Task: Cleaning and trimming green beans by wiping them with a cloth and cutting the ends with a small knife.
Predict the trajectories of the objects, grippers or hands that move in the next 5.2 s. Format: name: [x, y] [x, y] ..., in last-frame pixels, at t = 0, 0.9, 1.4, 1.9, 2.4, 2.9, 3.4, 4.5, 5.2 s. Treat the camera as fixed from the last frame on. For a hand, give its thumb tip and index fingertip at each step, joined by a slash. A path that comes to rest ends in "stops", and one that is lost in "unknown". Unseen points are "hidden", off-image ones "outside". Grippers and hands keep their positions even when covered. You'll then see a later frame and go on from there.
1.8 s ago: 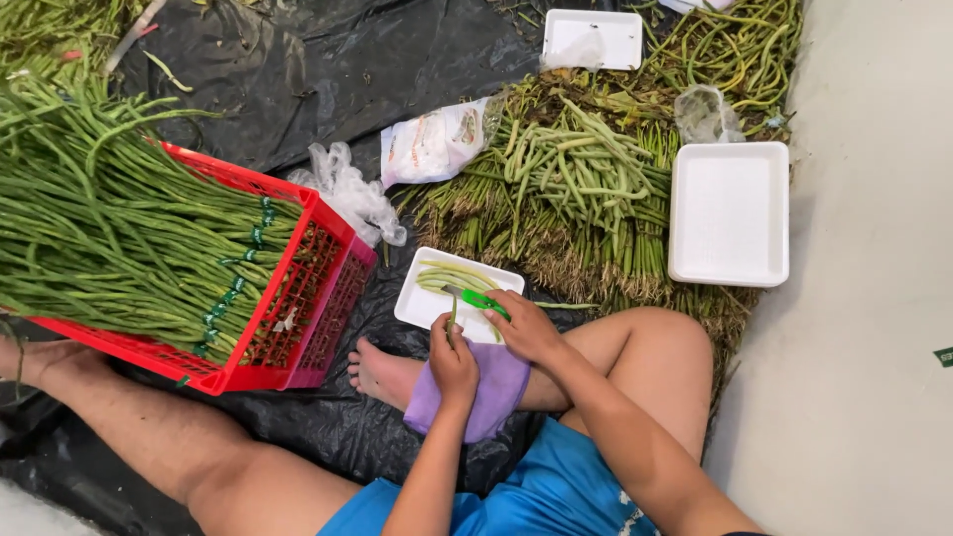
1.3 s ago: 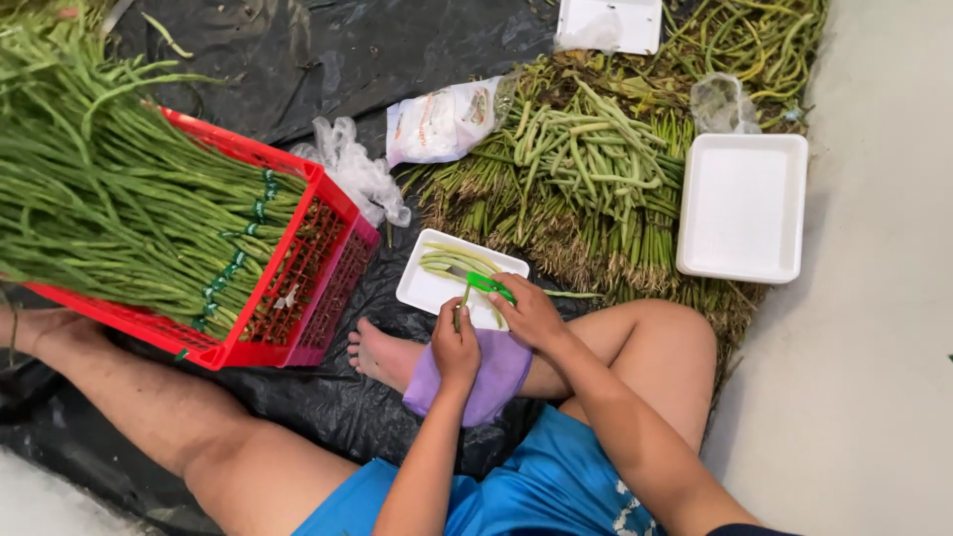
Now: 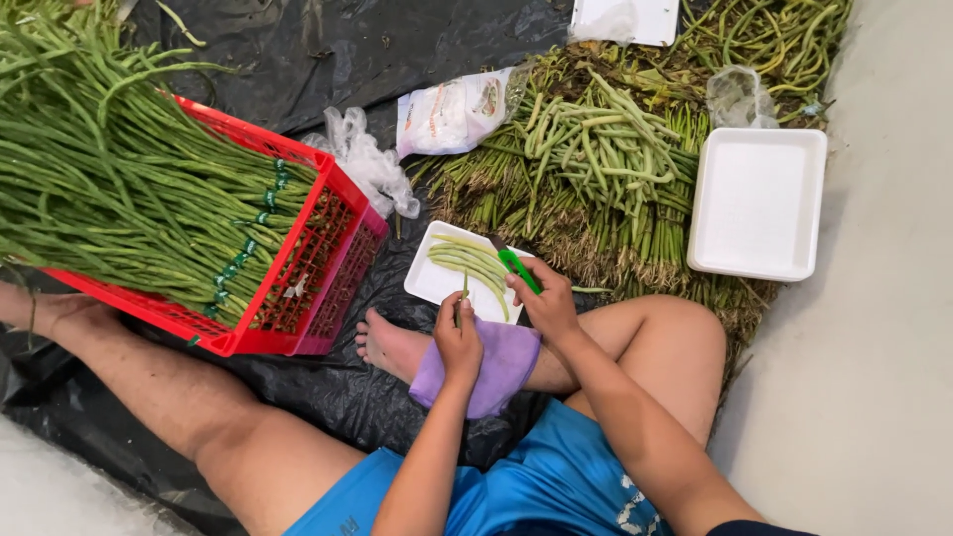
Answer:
small green-handled knife: [512, 262] [499, 278] [513, 282] [522, 277] [521, 284] [526, 286] [527, 297] [537, 294] [537, 293]
green bean: [463, 292] [461, 286] [475, 288] [478, 295] [495, 298] [495, 301] [502, 307] stops
left hand: [466, 299]/[469, 292] [459, 295]/[468, 288] [475, 291]/[485, 281] [482, 295]/[490, 288] [496, 302]/[501, 295] [496, 306]/[500, 299] [507, 312]/[514, 303] [506, 314]/[520, 323] [510, 314]/[518, 312]
right hand: [508, 277]/[509, 268] [501, 286]/[497, 270] [516, 292]/[505, 271] [527, 285]/[511, 269] [513, 288]/[508, 285] [512, 289]/[510, 286] [512, 295]/[514, 301] stops

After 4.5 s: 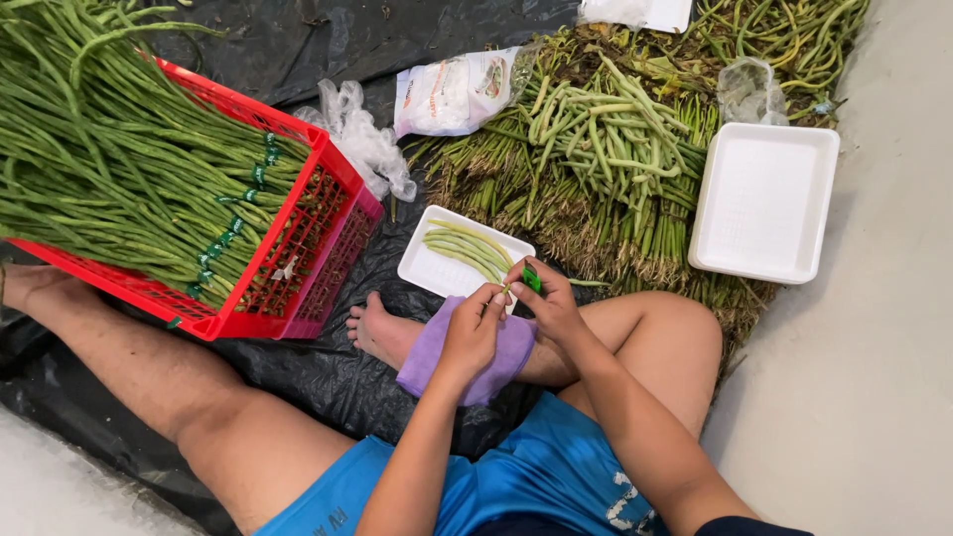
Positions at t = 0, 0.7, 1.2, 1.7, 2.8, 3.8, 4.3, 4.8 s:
small green-handled knife: [532, 278] [532, 277] [519, 281] [507, 282] [500, 281] [506, 287] stops
green bean: [502, 293] [500, 295] [494, 286] [489, 280] [482, 281] stops
left hand: [500, 297]/[514, 307] [504, 298]/[512, 296] [496, 288]/[505, 283] [490, 286]/[500, 281] [482, 282]/[490, 278] [485, 284]/[492, 278] [481, 289]/[484, 284] [482, 290]/[485, 283]
right hand: [512, 283]/[505, 284] [511, 280]/[506, 284] [508, 290]/[497, 273] [517, 287]/[490, 269] [510, 291]/[486, 261] [517, 296]/[490, 266] [515, 300]/[487, 272] [515, 299]/[487, 275]

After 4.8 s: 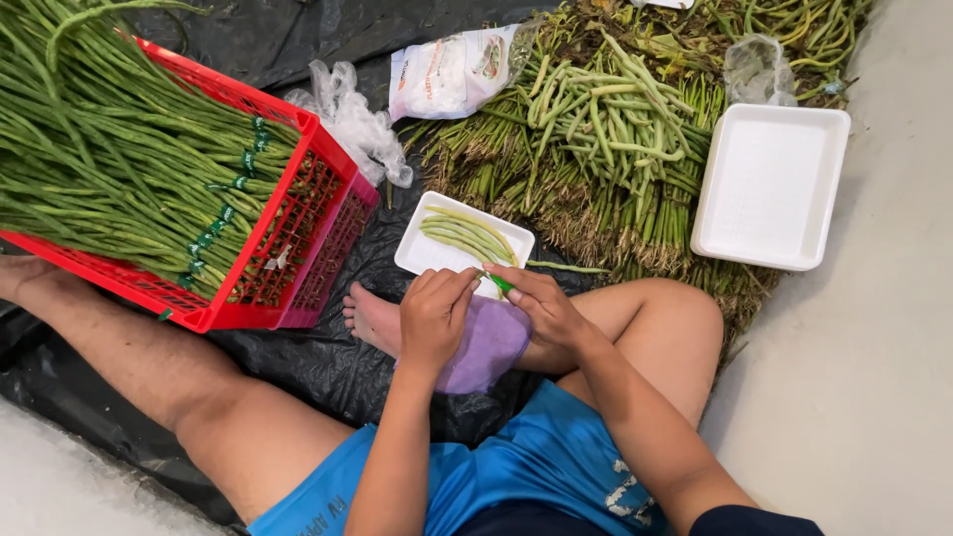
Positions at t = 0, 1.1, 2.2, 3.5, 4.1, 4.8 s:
small green-handled knife: [500, 283] [499, 281] [497, 283] [499, 276] [498, 267] [498, 257]
right hand: [512, 288]/[483, 263] [511, 284]/[479, 259] [511, 287]/[481, 265] [510, 281]/[481, 256] [508, 277]/[483, 250] [507, 266]/[488, 241]

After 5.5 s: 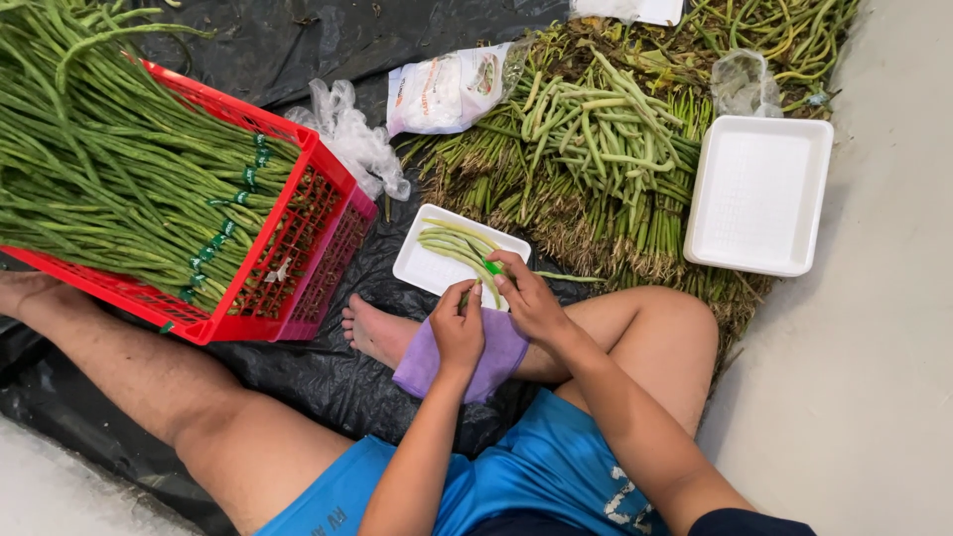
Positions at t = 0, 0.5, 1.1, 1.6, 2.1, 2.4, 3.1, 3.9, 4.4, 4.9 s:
small green-handled knife: [491, 268] [492, 271] [483, 276] [482, 276] [476, 275] [476, 277] [470, 277] [469, 285] [450, 289] [475, 287]
green bean: [474, 289] [474, 288] [471, 288] [465, 288] [462, 289] [461, 289] [457, 289] [440, 286] [416, 291] [442, 292]
left hand: [478, 287]/[483, 285] [479, 287]/[482, 286] [478, 286]/[482, 283] [472, 281]/[475, 281] [474, 284]/[478, 284] [473, 284]/[478, 288] [468, 284]/[472, 289] [454, 276]/[459, 273] [431, 281]/[437, 274] [457, 284]/[462, 278]
right hand: [497, 275]/[485, 255] [493, 278]/[484, 261] [483, 284]/[476, 268] [483, 285]/[475, 271] [479, 288]/[473, 276] [480, 290]/[474, 281] [487, 283]/[487, 280] [511, 299]/[512, 291] [550, 189]/[561, 166] [497, 303]/[496, 268]

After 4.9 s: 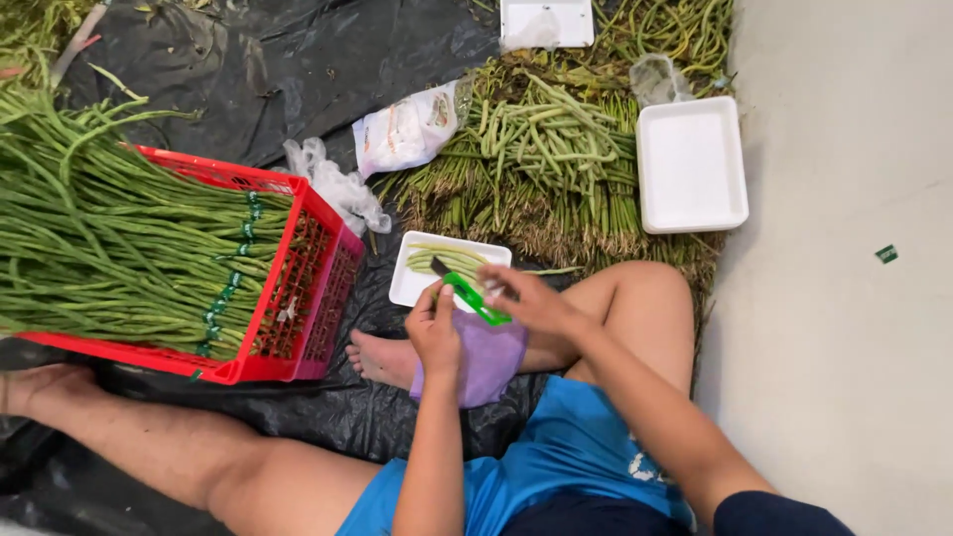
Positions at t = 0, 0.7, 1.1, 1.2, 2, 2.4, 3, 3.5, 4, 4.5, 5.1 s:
small green-handled knife: [466, 290] [489, 278] [488, 292] [488, 295] [490, 288] [480, 285] [480, 281] [503, 282] [507, 274] [481, 294] [488, 295]
green bean: [438, 299] [476, 297] [481, 300] [482, 300] [491, 306] [481, 305] [484, 307] [483, 306] [468, 304] [440, 306] [472, 300]
left hand: [450, 289]/[453, 283] [473, 309]/[483, 285] [477, 308]/[489, 293] [479, 312]/[492, 303] [490, 311]/[492, 298] [483, 309]/[495, 298] [487, 309]/[490, 290] [488, 307]/[489, 295] [455, 309]/[465, 316] [445, 309]/[448, 312] [471, 306]/[473, 296]
right hand: [489, 301]/[481, 271] [503, 301]/[483, 280] [483, 298]/[473, 284] [486, 300]/[473, 288] [493, 297]/[482, 278] [481, 296]/[476, 278] [484, 291]/[477, 285] [488, 289]/[486, 291] [492, 284]/[493, 283] [471, 307]/[469, 299] [473, 302]/[471, 298]

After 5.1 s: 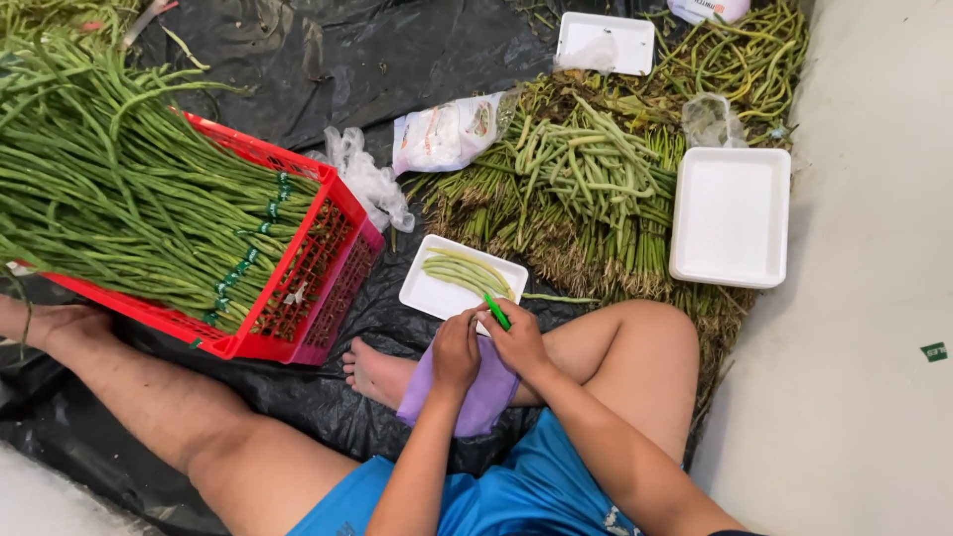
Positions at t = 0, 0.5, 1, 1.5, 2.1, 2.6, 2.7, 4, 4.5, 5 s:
small green-handled knife: [494, 310] [487, 312] [491, 306] [485, 313] [483, 310] [473, 314] stops
green bean: [476, 313] [477, 316] [477, 314] [472, 319] [469, 318] [457, 318] [457, 318] stops
left hand: [475, 319]/[479, 308] [479, 320]/[481, 311] [478, 319]/[481, 311] [477, 322]/[478, 324] [472, 320]/[474, 313] [464, 320]/[465, 312] [463, 320]/[464, 311] [453, 318]/[458, 307] stops

